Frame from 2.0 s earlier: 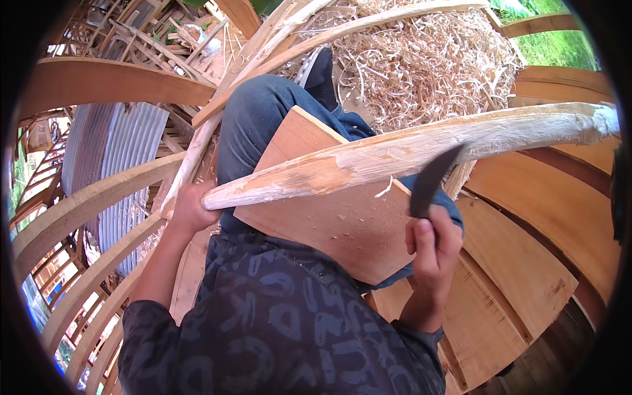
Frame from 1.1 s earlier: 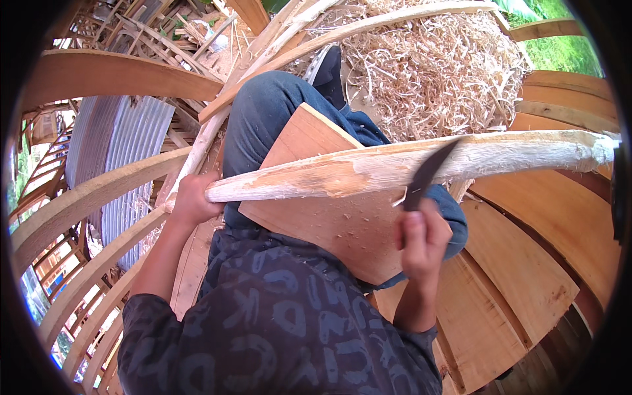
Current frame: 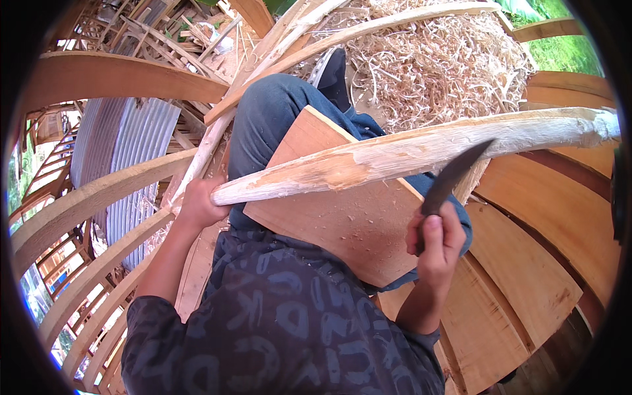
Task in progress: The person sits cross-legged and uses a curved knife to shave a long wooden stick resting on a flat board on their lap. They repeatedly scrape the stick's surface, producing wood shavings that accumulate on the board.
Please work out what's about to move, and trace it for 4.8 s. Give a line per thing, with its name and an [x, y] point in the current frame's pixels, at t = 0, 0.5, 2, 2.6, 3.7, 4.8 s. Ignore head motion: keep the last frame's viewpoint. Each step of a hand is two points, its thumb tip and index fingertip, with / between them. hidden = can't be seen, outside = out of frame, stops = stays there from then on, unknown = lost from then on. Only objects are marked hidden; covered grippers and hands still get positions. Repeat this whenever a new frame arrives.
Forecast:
long pale wooden stick: [385, 158] [386, 139] [376, 140] [380, 140] [384, 138] [367, 127]
curved knife with wooden handle: [440, 189] [451, 199] [407, 184] [464, 169] [503, 168] [499, 145]
left hand: [233, 197]/[224, 194] [232, 204]/[220, 201] [255, 249]/[234, 238] [256, 249]/[234, 238] [251, 249]/[237, 231] [248, 246]/[243, 229]
right hand: [425, 220]/[413, 213] [442, 211]/[426, 208] [401, 198]/[424, 219] [446, 181]/[456, 207] [492, 173]/[484, 196] [481, 152]/[477, 181]

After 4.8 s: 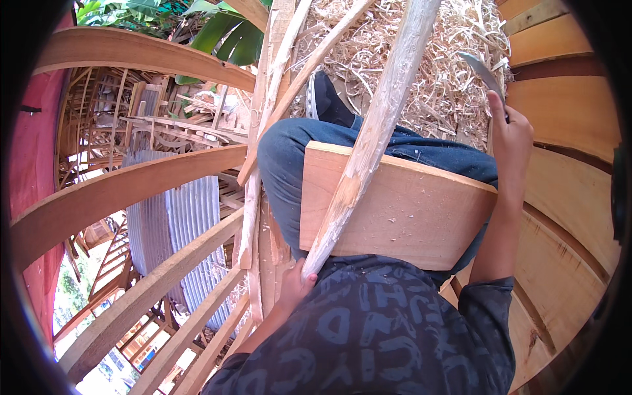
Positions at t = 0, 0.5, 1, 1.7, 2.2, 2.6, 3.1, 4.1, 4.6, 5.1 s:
long pale wooden stick: [377, 128] [364, 127] [364, 136] [381, 122] [380, 123] [378, 115] [376, 121] [369, 110] [370, 104] [369, 96]
curved knife with wooden handle: [491, 84] [386, 159] [361, 194] [388, 145] [436, 100] [369, 137] [368, 157] [408, 75] [410, 74] [388, 101]
left hand: [316, 276]/[309, 263] [309, 272]/[315, 266] [305, 268]/[317, 268] [307, 264]/[318, 269] [310, 263]/[317, 268] [310, 264]/[320, 268] [306, 266]/[319, 269] [308, 263]/[319, 262] stops
right hand: [477, 102]/[490, 130] [385, 167]/[431, 171] [364, 204]/[410, 200] [383, 164]/[432, 177] [436, 107]/[467, 133] [373, 146]/[421, 148] [369, 165]/[419, 166] [395, 101]/[441, 114] [402, 93]/[442, 108] [390, 115]/[427, 119]

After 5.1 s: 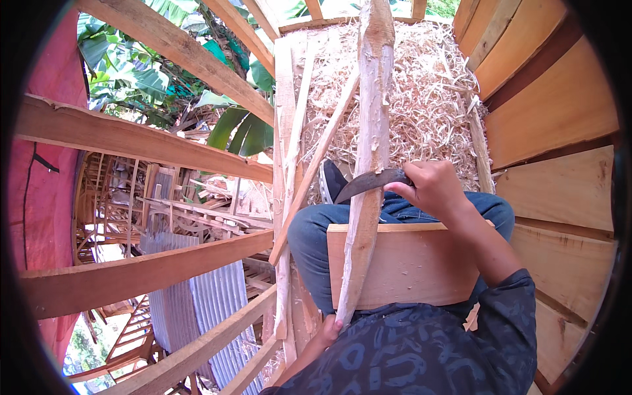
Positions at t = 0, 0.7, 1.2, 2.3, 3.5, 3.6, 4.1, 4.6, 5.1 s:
long pale wooden stick: [370, 170] [364, 183] [370, 186] [376, 183] [381, 184] [385, 183] [417, 190] [420, 178] [410, 171]
curved knife with wooden handle: [383, 178] [386, 188] [388, 192] [390, 210] [388, 190] [392, 190] [421, 164] [405, 206] [398, 181]
left hand: [338, 320]/[348, 320] [336, 320]/[342, 325] [335, 319]/[341, 325] [337, 321]/[344, 327] [335, 324]/[341, 330] [337, 324]/[343, 330] [353, 314]/[354, 322] [357, 313]/[358, 322] [342, 326]/[346, 331]
right hand: [386, 189]/[416, 183] [395, 199]/[421, 192] [412, 213]/[417, 214] [407, 218]/[421, 212] [405, 205]/[422, 205] [408, 203]/[424, 203] [426, 177]/[432, 176] [410, 202]/[424, 199] [412, 195]/[422, 190]

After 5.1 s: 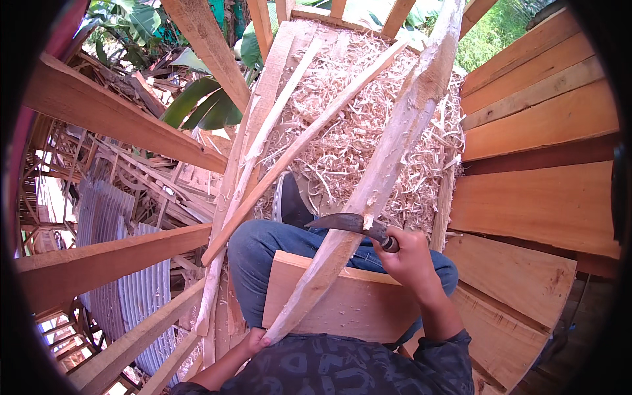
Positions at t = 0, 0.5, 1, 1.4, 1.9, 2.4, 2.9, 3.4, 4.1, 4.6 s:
long pale wooden stick: [367, 202] [354, 203] [361, 207] [360, 211] [356, 209] [352, 209] [320, 258] [320, 258] [320, 258] [323, 242]
curved knife with wooden handle: [361, 224] [359, 227] [347, 278] [375, 227] [376, 226] [359, 261] [423, 239] [476, 287] [441, 309] [463, 260]
left hand: [266, 339]/[269, 342] [263, 340]/[263, 344] [264, 339]/[264, 343] [265, 339]/[265, 343] [265, 338]/[264, 342] [266, 338]/[264, 341] [289, 327]/[259, 301] [407, 371]/[410, 376] outside/[414, 393] [280, 350]/[250, 334]
right hand: [372, 243]/[382, 240] [368, 254]/[380, 253] [369, 270]/[380, 264] [382, 246]/[397, 245] [379, 254]/[391, 250] [387, 247]/[397, 247] [398, 263]/[407, 272] [437, 312]/[428, 314] [420, 338]/[410, 345] [443, 267]/[440, 280]

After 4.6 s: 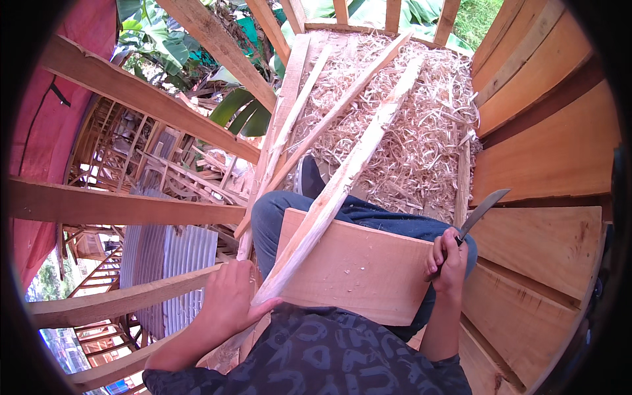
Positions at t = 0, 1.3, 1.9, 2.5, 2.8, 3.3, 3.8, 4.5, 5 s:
long pale wooden stick: [327, 204] [361, 216] [364, 221] [375, 222] [377, 223] [384, 226] [387, 226] [366, 218] [364, 221]
curved knife with wooden handle: [469, 223] [372, 229] [349, 250] [356, 244] [362, 246] [337, 277] [373, 250] [381, 242] [381, 249]
left hand: [277, 300]/[253, 280] [273, 328]/[262, 319] [279, 328]/[265, 323] [282, 324]/[268, 320] [284, 322]/[270, 317] [285, 321]/[270, 317] [285, 322]/[271, 316] [281, 327]/[270, 319] [282, 330]/[273, 320]
right hand: [448, 231]/[446, 246] [377, 260]/[371, 260] [365, 274]/[361, 274] [363, 281]/[360, 278] [368, 279]/[365, 276] [358, 294]/[357, 288] [370, 287]/[370, 283] [386, 263]/[392, 256] [378, 260]/[397, 268]

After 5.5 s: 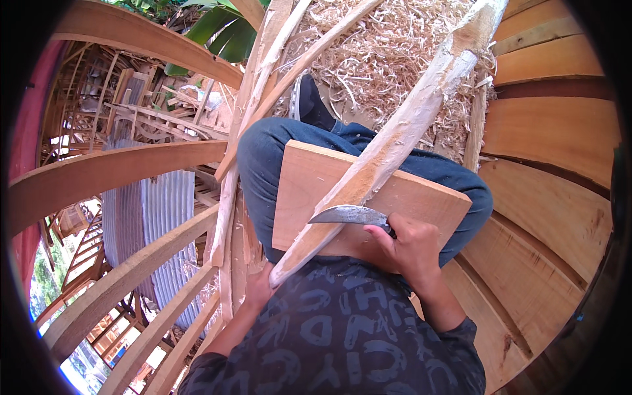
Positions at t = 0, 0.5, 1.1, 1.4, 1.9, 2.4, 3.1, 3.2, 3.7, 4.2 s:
long pale wooden stick: [375, 166] [375, 181] [365, 169] [372, 154] [372, 151] [371, 160] [367, 162] [369, 160] [373, 156] [370, 154]
curved knife with wooden handle: [362, 215] [449, 166] [398, 184] [399, 197] [373, 200] [403, 177] [375, 200] [383, 193] [433, 154] [408, 152]
left hand: [285, 280]/[274, 270] [296, 276]/[282, 265] [299, 272]/[285, 263] [301, 274]/[290, 265] [298, 279]/[284, 270] stops
right hand: [365, 231]/[394, 235] [447, 181]/[453, 193] [401, 196]/[408, 210] [398, 208]/[416, 219] [373, 216]/[403, 224] [398, 191]/[430, 201] [375, 213]/[411, 220] [384, 205]/[418, 212] [433, 168]/[457, 192] [412, 163]/[440, 179]

